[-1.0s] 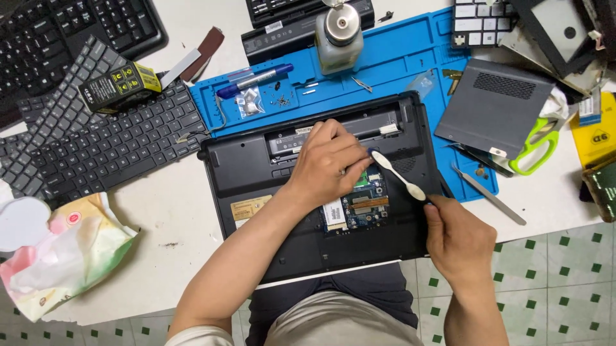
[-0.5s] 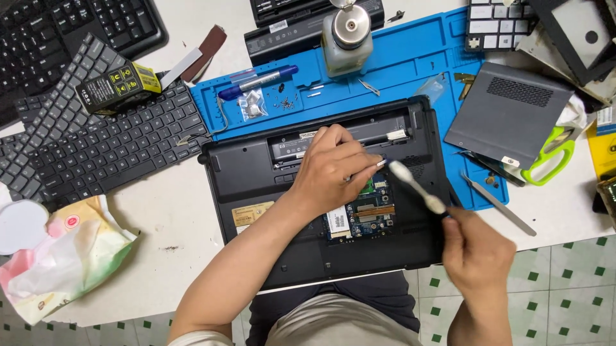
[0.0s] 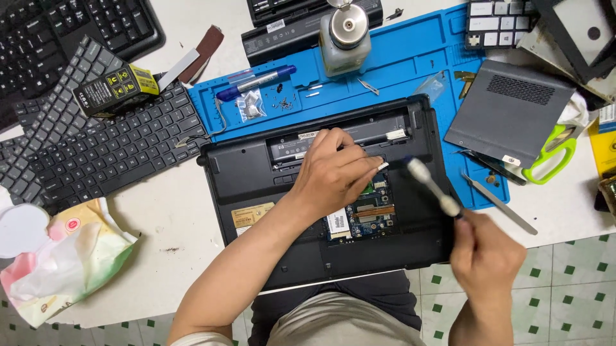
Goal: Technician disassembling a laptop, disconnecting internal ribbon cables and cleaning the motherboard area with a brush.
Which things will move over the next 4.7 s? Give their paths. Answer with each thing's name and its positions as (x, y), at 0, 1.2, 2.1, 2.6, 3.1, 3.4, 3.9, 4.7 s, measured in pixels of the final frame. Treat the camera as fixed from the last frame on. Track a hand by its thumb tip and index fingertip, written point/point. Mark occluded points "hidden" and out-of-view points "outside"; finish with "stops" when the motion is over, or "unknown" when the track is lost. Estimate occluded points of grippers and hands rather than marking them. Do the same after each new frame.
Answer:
white and blue toothbrush: (440, 195) (440, 183) (420, 194) (425, 197) (468, 189) (466, 197) (461, 202) (484, 212)
small cable with white connector: (382, 166) (382, 166) (380, 167) (383, 168) (384, 182) (385, 182) hidden hidden
left hand: (381, 166)/(381, 162) (381, 167)/(379, 162) (380, 167)/(378, 166) (384, 167)/(383, 161) (366, 165)/(387, 167) (372, 180)/(379, 170) (384, 181)/(379, 176) (376, 180)/(376, 176)
right hand: (461, 221)/(456, 213) (459, 218)/(457, 211) (448, 221)/(448, 216) (458, 221)/(455, 218) (477, 220)/(474, 214) (474, 222)/(471, 213) (473, 221)/(469, 216) (486, 227)/(481, 224)

